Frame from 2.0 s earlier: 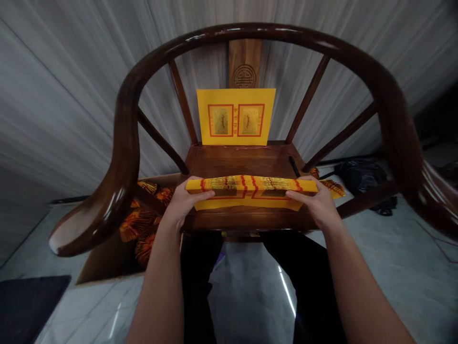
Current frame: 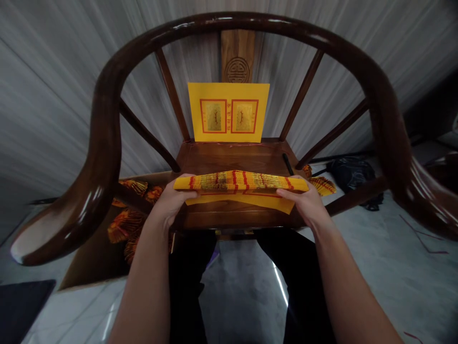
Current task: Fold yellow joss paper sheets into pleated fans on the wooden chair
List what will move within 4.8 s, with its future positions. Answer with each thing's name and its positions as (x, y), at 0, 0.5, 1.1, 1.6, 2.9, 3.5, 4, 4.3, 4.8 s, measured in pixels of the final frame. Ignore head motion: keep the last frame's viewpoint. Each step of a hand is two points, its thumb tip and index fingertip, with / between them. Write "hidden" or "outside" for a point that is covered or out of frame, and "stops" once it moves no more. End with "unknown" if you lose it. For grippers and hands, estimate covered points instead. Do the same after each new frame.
pleated yellow joss paper: (240, 185) (239, 185) (241, 179) (239, 194) (239, 196) stops
left hand: (202, 194)/(200, 180) (199, 193)/(196, 181) (196, 188)/(194, 183) (196, 195)/(198, 200) (245, 195)/(244, 183) (244, 200)/(240, 183) (247, 199)/(252, 186) stops
right hand: (277, 191)/(282, 182) (273, 193)/(273, 179) (276, 186)/(282, 178) (295, 198)/(283, 195) (278, 191)/(275, 180) (255, 199)/(253, 186) (256, 200)/(254, 185) (259, 202)/(267, 187) (253, 204)/(254, 187)

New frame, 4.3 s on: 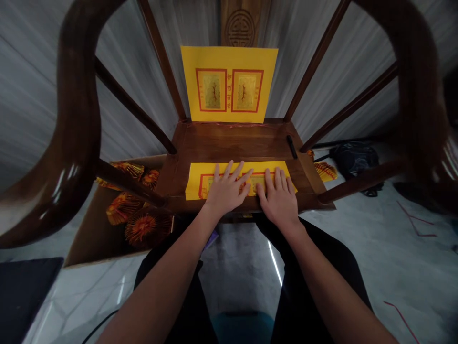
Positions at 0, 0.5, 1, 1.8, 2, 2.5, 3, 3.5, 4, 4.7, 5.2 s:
pleated yellow joss paper: (240, 181) (242, 180) (240, 188) (245, 179) (242, 176) (245, 174) (245, 170) (243, 167) (242, 167) (240, 166) (240, 171)
left hand: (249, 185)/(254, 170) (246, 185)/(253, 170) (237, 203)/(239, 183) (225, 179)/(225, 175) (218, 181)/(217, 176) (211, 176)/(204, 176) (206, 164)/(193, 162) (197, 155)/(192, 159) (230, 159)/(226, 145) (225, 165)/(239, 162) (224, 185)/(239, 171)
right hand: (260, 186)/(269, 170) (254, 188)/(255, 171) (257, 198)/(255, 180) (271, 173)/(274, 172) (283, 174)/(292, 174) (280, 173)/(287, 169) (277, 171)/(284, 167) (275, 168)/(280, 162) (277, 169)/(280, 164) (277, 166)/(283, 166) (253, 193)/(244, 170)

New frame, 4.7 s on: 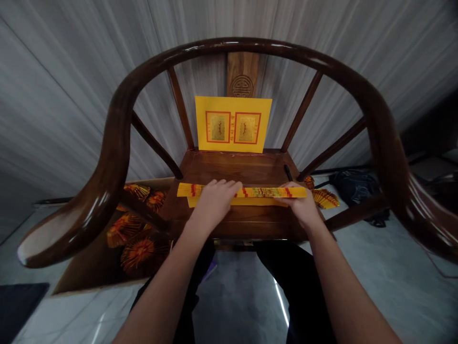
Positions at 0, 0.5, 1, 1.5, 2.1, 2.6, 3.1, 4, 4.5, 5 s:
pleated yellow joss paper: (240, 194) (240, 199) (241, 208) (242, 230) (248, 208) (246, 212) (249, 204) (238, 204) (241, 199) (240, 207)
left hand: (226, 193)/(240, 190) (225, 212)/(239, 198) (232, 230)/(239, 210) (221, 248)/(233, 235) (228, 204)/(224, 195) (210, 210)/(208, 202) (216, 209)/(204, 198) (202, 211)/(198, 199) (202, 207)/(198, 200) (198, 207)/(195, 210)
right hand: (274, 195)/(280, 195) (252, 220)/(244, 198) (241, 232)/(237, 212) (256, 247)/(246, 237) (269, 207)/(266, 200) (283, 215)/(290, 211) (291, 213)/(287, 200) (280, 203)/(279, 195) (274, 201)/(274, 193) (283, 201)/(282, 201)

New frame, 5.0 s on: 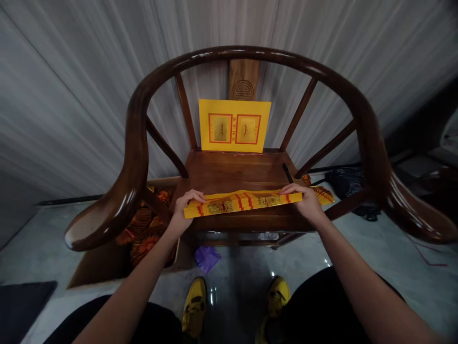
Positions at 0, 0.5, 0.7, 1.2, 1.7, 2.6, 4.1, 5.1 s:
pleated yellow joss paper: (244, 202) (243, 209) (244, 210) (244, 210) (243, 210) (244, 211) (244, 213) (246, 199)
left hand: (206, 202)/(203, 206) (193, 221)/(211, 218) (209, 216)/(210, 218) (225, 204)/(222, 205) (251, 206)/(249, 197) (253, 214)/(254, 197) (212, 213)/(221, 208) (213, 201)/(203, 196)
right hand: (283, 196)/(282, 196) (298, 212)/(280, 207) (289, 202)/(282, 207) (251, 204)/(264, 194) (256, 207)/(265, 193) (270, 211)/(272, 196) (255, 206)/(258, 206) (280, 203)/(286, 195)

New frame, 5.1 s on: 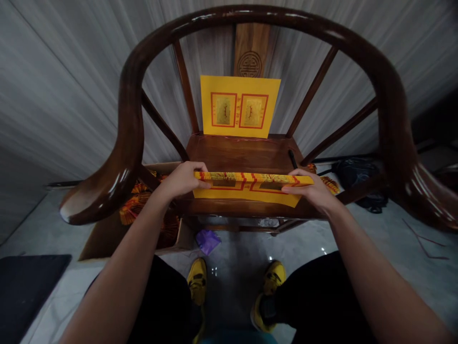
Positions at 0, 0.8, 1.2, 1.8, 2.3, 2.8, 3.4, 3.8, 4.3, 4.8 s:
pleated yellow joss paper: (248, 183) (241, 187) (240, 190) stops
left hand: (213, 184)/(204, 180) (196, 193)/(205, 191) (200, 203)/(210, 200) (234, 207)/(225, 196) (241, 222)/(245, 197) (234, 222)/(248, 199) (224, 220)/(241, 200) (222, 221)/(239, 200) (219, 219)/(239, 200) (207, 217)/(231, 200)
right hand: (284, 189)/(291, 181) (287, 193)/(284, 195) (276, 195)/(271, 194) (243, 204)/(237, 186) (241, 209)/(238, 184) (246, 211)/(249, 184) (259, 211)/(270, 184) (251, 209)/(266, 184) (248, 223)/(252, 198) (269, 222)/(276, 198)

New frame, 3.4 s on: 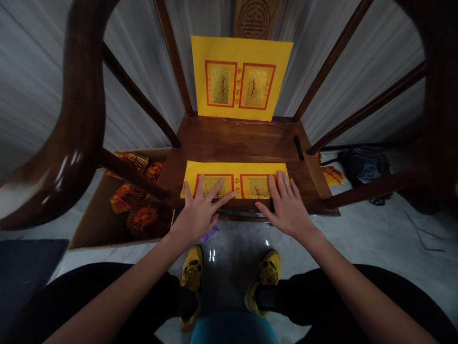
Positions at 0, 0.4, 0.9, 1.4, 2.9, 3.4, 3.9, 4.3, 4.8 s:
pleated yellow joss paper: (237, 182) (236, 182) (237, 181) (237, 183) (235, 184) (243, 194) (246, 173) (247, 168) (242, 186)
left hand: (218, 213)/(237, 192) (215, 214)/(234, 192) (212, 212)/(234, 192) (199, 209)/(225, 192) (187, 211)/(210, 194) (187, 197)/(185, 197) (205, 177)/(200, 169) (204, 171)/(199, 169) (189, 189)/(202, 189)
right hand: (257, 204)/(270, 174) (247, 202)/(266, 175) (243, 217)/(249, 190) (267, 216)/(277, 191) (275, 209)/(274, 194) (291, 200)/(298, 199) (285, 177)/(287, 171) (286, 173)/(290, 169) (300, 193)/(286, 191)

